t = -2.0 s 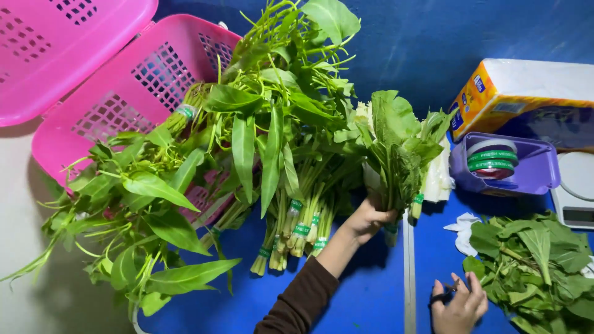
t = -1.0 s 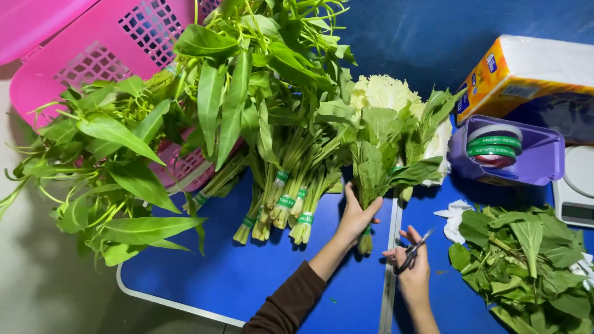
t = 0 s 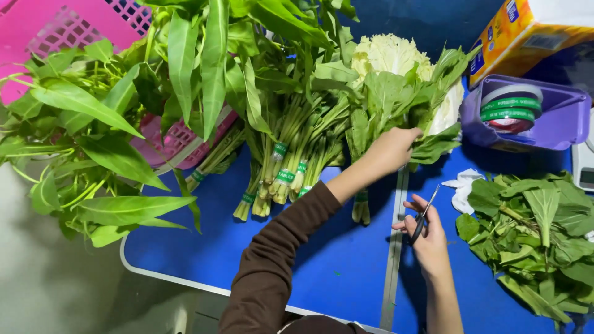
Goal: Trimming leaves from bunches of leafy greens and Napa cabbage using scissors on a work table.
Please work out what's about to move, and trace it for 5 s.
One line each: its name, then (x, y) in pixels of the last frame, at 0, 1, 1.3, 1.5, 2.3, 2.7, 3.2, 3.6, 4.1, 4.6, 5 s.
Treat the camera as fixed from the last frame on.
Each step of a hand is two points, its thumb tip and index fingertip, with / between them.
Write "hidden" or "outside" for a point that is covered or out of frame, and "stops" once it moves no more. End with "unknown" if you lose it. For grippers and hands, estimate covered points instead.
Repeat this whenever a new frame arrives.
black-handled scissors: (422, 218) (455, 164) (441, 158) (447, 156) (459, 149) (462, 162) (394, 208) (399, 198) (397, 194) (402, 191) (403, 192)
taped bunch of broad-leaf greens: (373, 135) (369, 130) (367, 125) (366, 123) (365, 123) (364, 125) stops
left hand: (404, 146)/(421, 135) (398, 141)/(396, 134) (386, 124)/(381, 129) (379, 122)/(374, 127) (395, 145)/(389, 122) (396, 144)/(376, 113) (395, 154)/(379, 116) (392, 157)/(381, 118) (388, 155)/(375, 116) (390, 160)/(381, 119) (383, 162)/(383, 130)
right hand: (407, 217)/(413, 197) (435, 168)/(446, 147) (425, 164)/(418, 140) (432, 159)/(426, 137) (450, 149)/(442, 129) (447, 172)/(452, 140) (403, 215)/(376, 191) (411, 203)/(377, 180) (389, 203)/(391, 190) (401, 201)/(392, 184) (400, 203)/(394, 183)

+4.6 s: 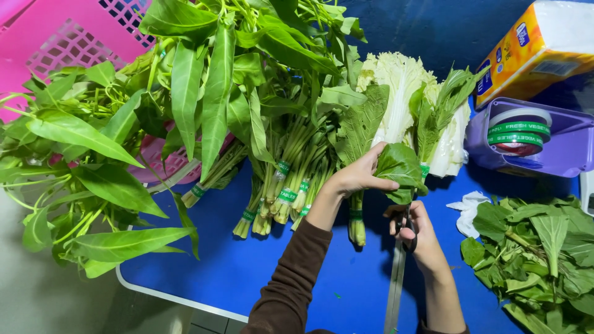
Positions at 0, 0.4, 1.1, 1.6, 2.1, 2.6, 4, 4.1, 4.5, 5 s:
black-handled scissors: (408, 221) (408, 220) (405, 216) (406, 213) (406, 214) (408, 213) (402, 201) (401, 202) (394, 205) (404, 204)
left hand: (397, 188)/(387, 142) (388, 187)/(388, 153) (388, 194)/(391, 157) (390, 196)/(393, 157) (404, 182)/(406, 155) (403, 193)/(410, 162) (399, 163)/(402, 154) (393, 166)/(393, 155) (401, 164)/(399, 159) (405, 174)/(401, 165)
right hand: (408, 234)/(398, 212) (406, 234)/(399, 209) (399, 224)/(399, 204) (400, 221)/(401, 201) (397, 222)/(403, 204) (401, 223)/(405, 203) (395, 213)/(397, 195) (395, 217)/(395, 194) (395, 222)/(381, 194) (409, 214)/(393, 182)

